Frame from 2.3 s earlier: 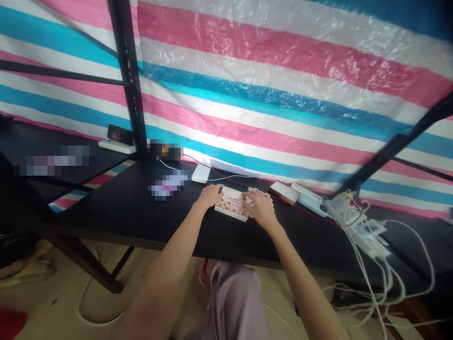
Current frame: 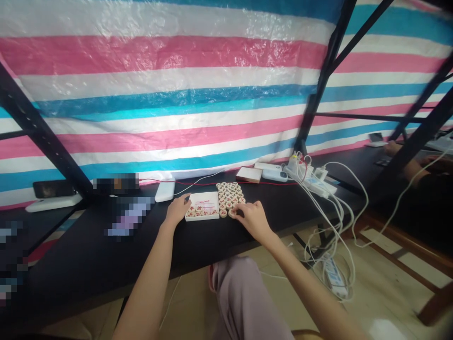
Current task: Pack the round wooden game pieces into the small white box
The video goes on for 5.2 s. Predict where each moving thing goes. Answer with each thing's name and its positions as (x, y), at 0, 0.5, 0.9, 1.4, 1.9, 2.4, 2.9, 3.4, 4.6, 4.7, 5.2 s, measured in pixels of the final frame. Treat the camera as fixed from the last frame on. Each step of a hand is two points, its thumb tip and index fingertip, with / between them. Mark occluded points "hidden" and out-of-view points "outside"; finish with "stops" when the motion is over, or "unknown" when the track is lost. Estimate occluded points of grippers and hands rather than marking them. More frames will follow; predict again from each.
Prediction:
round wooden game piece: hidden hidden hidden (214, 214) (240, 214) (237, 213) hidden hidden hidden hidden hidden
left hand: (190, 201)/(191, 195) (189, 201)/(191, 195) (189, 202)/(191, 195) (190, 202)/(192, 197) (190, 202)/(192, 196) (190, 202)/(191, 197) (190, 202)/(191, 197) (190, 202)/(191, 196) (184, 208)/(186, 203) stops
right hand: (233, 212)/(235, 212) (232, 213)/(227, 210) (212, 210)/(216, 209) (213, 217)/(215, 213) (240, 213)/(239, 210) (240, 217)/(236, 215) (203, 209)/(199, 208) (209, 199)/(212, 200) (197, 223)/(198, 222) (198, 221)/(199, 223) (213, 223)/(208, 224)

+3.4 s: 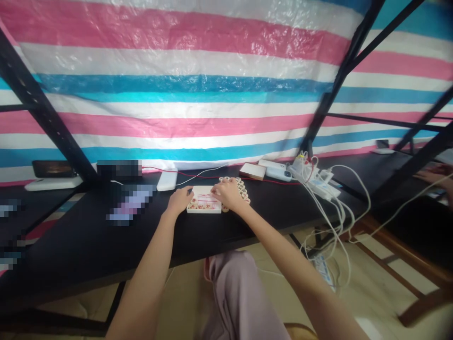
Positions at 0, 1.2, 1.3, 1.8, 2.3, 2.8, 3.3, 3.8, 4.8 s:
round wooden game piece: hidden hidden hidden (212, 214) (224, 206) (227, 216) hidden hidden hidden
left hand: (193, 192)/(194, 187) (187, 198)/(189, 193) stops
right hand: (213, 191)/(215, 192) (200, 213)/(200, 213) (201, 212)/(201, 214) (215, 215)/(210, 215) (222, 202)/(222, 198) (230, 219)/(229, 218) (205, 217)/(199, 214) (207, 215)/(209, 212) (216, 208)/(210, 205)

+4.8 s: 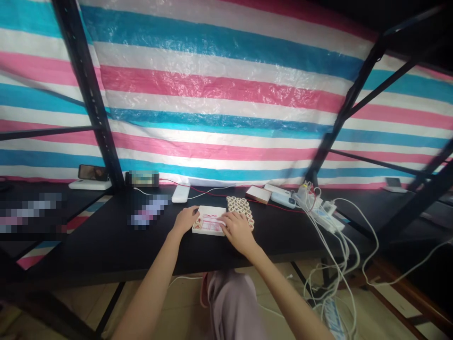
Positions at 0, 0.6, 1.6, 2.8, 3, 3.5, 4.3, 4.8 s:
round wooden game piece: hidden hidden (199, 225) (233, 220) (252, 235) stops
left hand: (198, 212)/(200, 209) (199, 212)/(199, 208) (200, 212)/(200, 208) (200, 212)/(200, 208) (200, 212)/(200, 208) (200, 212)/(200, 208) (188, 201)/(190, 208) (204, 207)/(203, 202)
right hand: (223, 224)/(218, 221) (213, 219)/(212, 218) (245, 238)/(241, 227) (237, 222)/(237, 220) (254, 237)/(255, 236) (260, 233)/(255, 230) (264, 213)/(259, 210) (264, 213)/(259, 211)

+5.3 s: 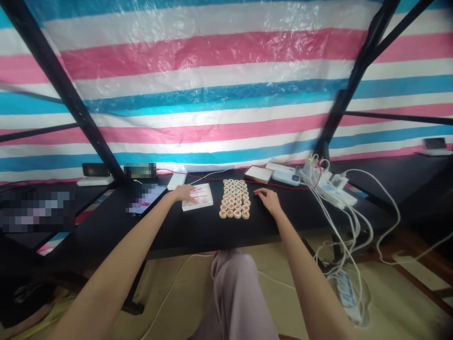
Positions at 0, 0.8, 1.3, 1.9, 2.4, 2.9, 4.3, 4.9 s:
folded paper with red grid: (198, 197) (168, 215) (168, 216) (168, 216) (168, 216) hidden (200, 200) (201, 200)
left hand: (198, 201)/(196, 191) (169, 212)/(166, 203) (169, 196)/(165, 187) (188, 192)/(190, 190) (173, 204)/(175, 195) unknown
right hand: (260, 194)/(254, 193) (260, 195)/(255, 194) (256, 196)/(254, 195) (258, 194)/(255, 195) (261, 193)/(259, 192) (216, 198)/(213, 189) (203, 200)/(205, 196) (204, 203)/(198, 190)

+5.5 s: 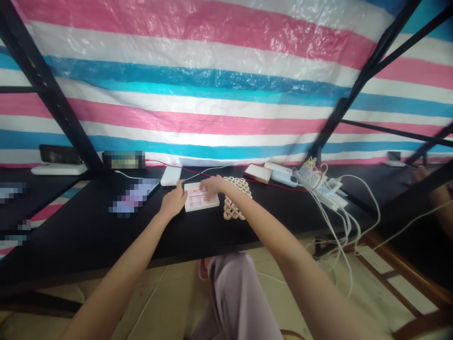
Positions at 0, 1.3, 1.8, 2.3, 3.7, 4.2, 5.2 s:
small white box: (201, 196) (196, 206) stops
folded paper with red grid: (201, 197) (198, 211) stops
round wooden game piece: (227, 215) (216, 202) (187, 193) (190, 194) (187, 197) stops
round wooden game piece: (235, 215) hidden hidden hidden (224, 209) (202, 196) (196, 197)
left hand: (186, 191)/(184, 182) (186, 194)/(187, 192) stops
right hand: (206, 201)/(202, 190) (213, 209)/(214, 205) (188, 196)/(188, 194) (188, 196)/(189, 198) (222, 211)/(224, 212) (201, 198)/(203, 198) (232, 215)/(231, 209)

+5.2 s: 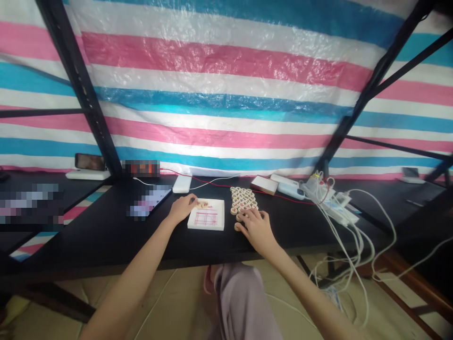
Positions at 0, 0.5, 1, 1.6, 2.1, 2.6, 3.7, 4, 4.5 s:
round wooden game piece: (238, 227) (236, 234) (212, 205) stops
round wooden game piece: hidden hidden hidden (238, 218) (234, 224) (231, 211) (218, 203) stops
round wooden game piece: hidden hidden hidden hidden hidden hidden (248, 224) (246, 228) (223, 214)
right hand: (239, 223)/(238, 217) (237, 235)/(236, 237) (210, 206)/(213, 207) (231, 202)/(228, 202) (237, 232)/(232, 223) (230, 212)/(232, 213) (249, 220)/(244, 216) (252, 234)/(247, 229) (224, 217)/(222, 214)

